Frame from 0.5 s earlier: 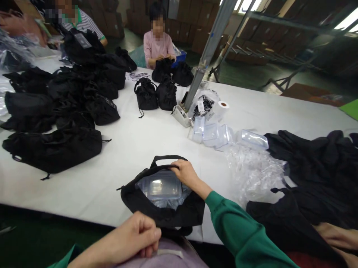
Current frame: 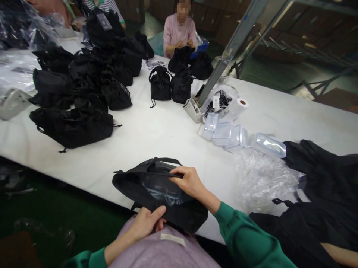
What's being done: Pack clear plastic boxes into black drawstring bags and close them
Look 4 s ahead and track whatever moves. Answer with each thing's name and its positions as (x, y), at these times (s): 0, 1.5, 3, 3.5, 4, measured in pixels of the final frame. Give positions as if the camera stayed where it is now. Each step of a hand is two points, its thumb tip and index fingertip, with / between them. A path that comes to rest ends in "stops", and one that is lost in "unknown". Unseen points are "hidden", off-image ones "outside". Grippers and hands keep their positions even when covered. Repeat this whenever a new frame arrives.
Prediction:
black drawstring bag: (159, 195) (161, 191) (171, 180) (156, 184) (155, 177)
left hand: (165, 206)/(162, 226) (166, 185)/(169, 200) (124, 158)/(120, 174) unknown
right hand: (170, 176)/(168, 176) (176, 190)/(167, 187) unknown

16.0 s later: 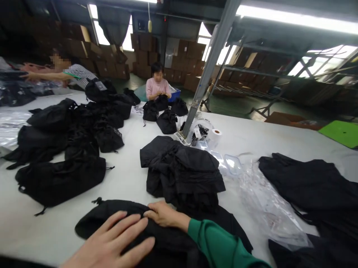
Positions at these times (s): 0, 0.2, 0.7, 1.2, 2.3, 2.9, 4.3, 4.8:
black drawstring bag with silver lining: (140, 232) (144, 259) (156, 245) (144, 242) (137, 246) (144, 237) hidden hidden
crumpled clear plastic wrap: hidden hidden hidden hidden hidden hidden (262, 185) (253, 196)
left hand: outside/(143, 238) outside/(130, 254) (126, 246)/(124, 252) (124, 245)/(125, 255) outside (141, 229)/(159, 231) unknown
right hand: (143, 214)/(149, 215) (146, 217)/(155, 222) (162, 224)/(161, 208) (165, 264)/(155, 239) (161, 185)/(161, 187) (151, 266)/(151, 260) (224, 107)/(225, 115) unknown

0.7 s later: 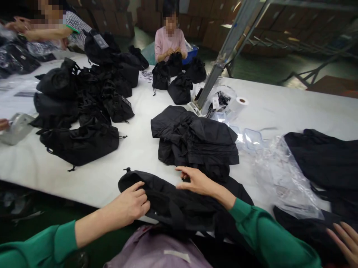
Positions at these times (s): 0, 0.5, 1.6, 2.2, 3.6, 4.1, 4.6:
black drawstring bag with silver lining: (171, 205) (160, 201) (154, 203) (159, 196) hidden hidden (151, 193)
crumpled clear plastic wrap: hidden hidden hidden hidden (304, 162) (285, 172) (270, 180)
left hand: (144, 203)/(143, 207) (142, 202)/(144, 209) (149, 222)/(152, 223) (156, 190)/(172, 192) unknown
right hand: (176, 189)/(174, 176) (179, 219)/(169, 199) (175, 155)/(174, 157) (167, 219)/(167, 215) (276, 51)/(274, 66) unknown

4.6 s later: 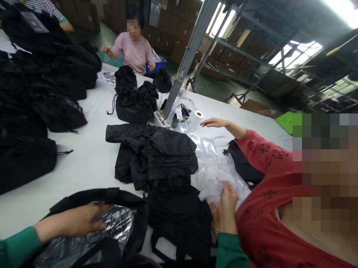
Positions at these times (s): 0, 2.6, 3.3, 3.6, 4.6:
black drawstring bag with silver lining: (92, 229) hidden hidden (77, 247) (74, 242)
clear plastic lidded box: hidden (190, 127) (171, 138) (88, 190) (82, 230)
right hand: (228, 179)/(221, 185) (186, 131)/(194, 129) (180, 149)/(167, 137) (99, 194)/(108, 166) (108, 225)/(98, 218)

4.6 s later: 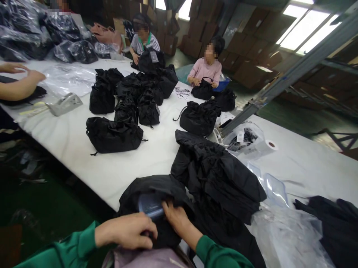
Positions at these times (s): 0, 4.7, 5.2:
black drawstring bag with silver lining: (154, 211) (146, 165) (160, 207)
clear plastic lidded box: (151, 205) hidden (160, 200)
left hand: (152, 237)/(156, 236) (141, 164)/(144, 161) (137, 211)/(126, 200)

